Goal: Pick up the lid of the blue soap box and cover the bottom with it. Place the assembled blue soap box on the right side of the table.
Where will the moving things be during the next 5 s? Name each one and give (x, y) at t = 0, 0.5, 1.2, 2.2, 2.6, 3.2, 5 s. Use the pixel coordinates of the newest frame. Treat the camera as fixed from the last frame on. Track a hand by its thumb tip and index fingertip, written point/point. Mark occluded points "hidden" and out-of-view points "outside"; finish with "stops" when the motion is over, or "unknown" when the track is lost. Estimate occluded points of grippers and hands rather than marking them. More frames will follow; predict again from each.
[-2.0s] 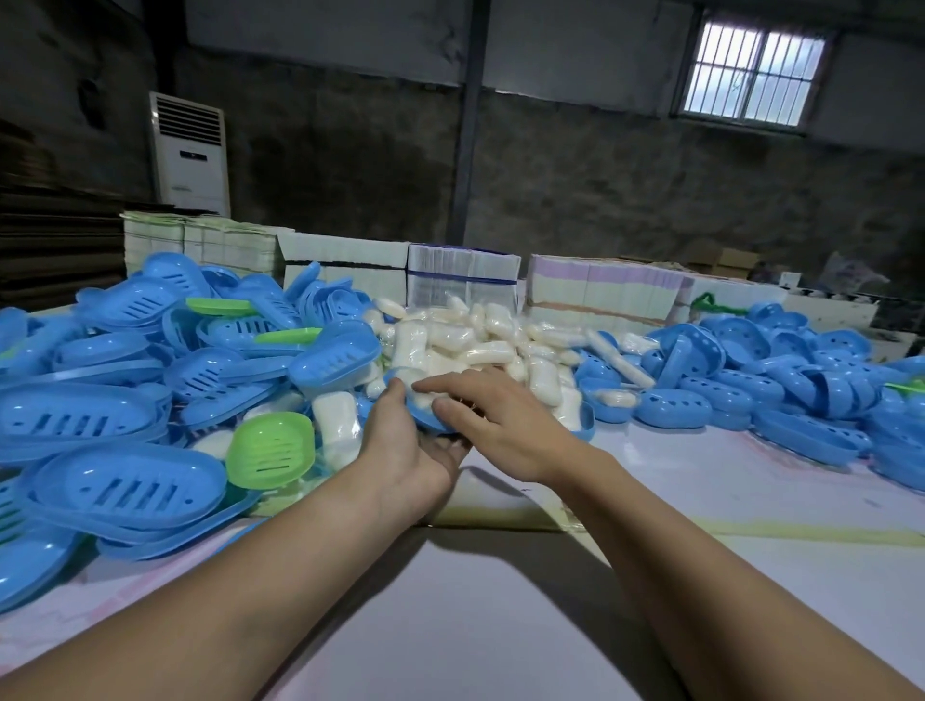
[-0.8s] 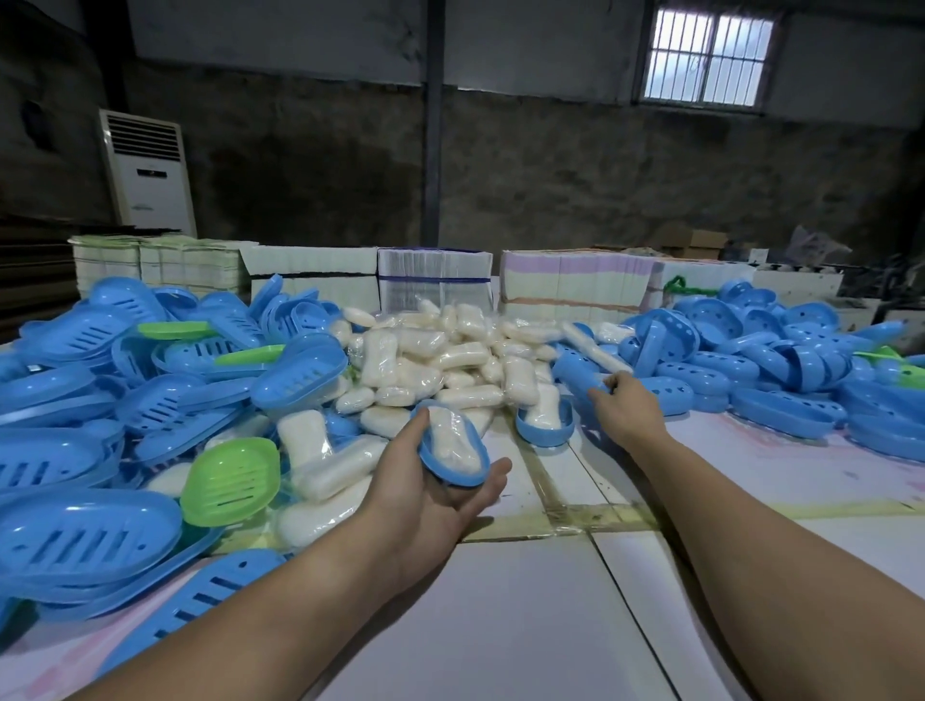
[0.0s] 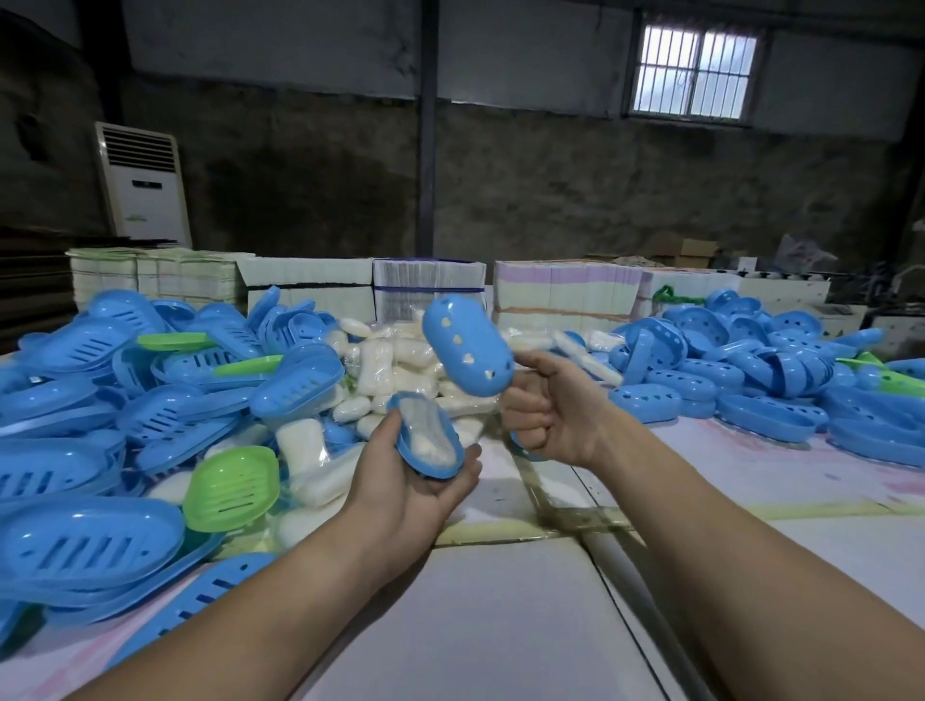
blue slotted soap box bottom: (428, 449) (425, 464) (408, 419) (412, 424) (413, 429) (415, 436) hidden
blue perforated soap box lid: (467, 344) (415, 398) (415, 402) (417, 410) (419, 413) (418, 424) hidden
left hand: (407, 404)/(447, 414) (405, 401)/(438, 397) (406, 387)/(398, 363) (408, 380)/(410, 355) (405, 377)/(431, 372) (407, 386)/(414, 367) unknown
right hand: (507, 358)/(526, 388) (408, 405)/(413, 359) (418, 384)/(434, 344) (414, 377)/(426, 356) (416, 380)/(431, 360) (412, 384)/(424, 367) unknown

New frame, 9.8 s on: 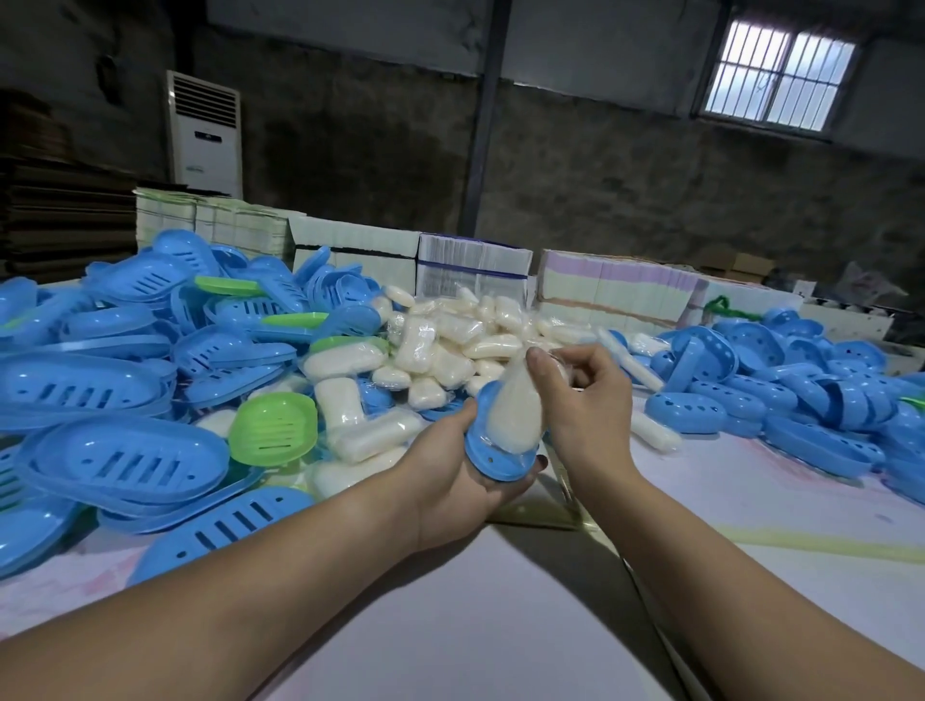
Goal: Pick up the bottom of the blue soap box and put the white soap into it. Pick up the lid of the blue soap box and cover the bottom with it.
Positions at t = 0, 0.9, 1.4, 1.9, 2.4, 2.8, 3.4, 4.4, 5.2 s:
blue slotted soap box bottom: (499, 445) (489, 442) (490, 442) (485, 435) (471, 433) (474, 438) (475, 434) (477, 441) (472, 431)
white wrapped soap bar: (516, 406) (493, 428) (495, 431) (489, 422) (473, 422) (484, 428) hidden (483, 445) hidden
blue perforated soap box lid: (579, 427) (579, 427) (570, 411) (579, 370) (506, 407) (515, 407) (501, 419) (508, 407) (491, 413)
left hand: (480, 403)/(522, 415) (494, 406)/(504, 415) (494, 407)/(504, 412) (482, 400)/(502, 406) (478, 392)/(490, 373) (486, 390)/(499, 371) (479, 379)/(508, 379) (487, 376)/(513, 376) (470, 364)/(510, 386)
right hand: (532, 347)/(546, 356) (606, 427)/(605, 430) (568, 410)/(580, 420) (623, 334)/(627, 388) (511, 372)/(519, 368) (501, 376)/(505, 356) (495, 388)/(490, 363) (493, 374)/(499, 351) (487, 375)/(483, 366)

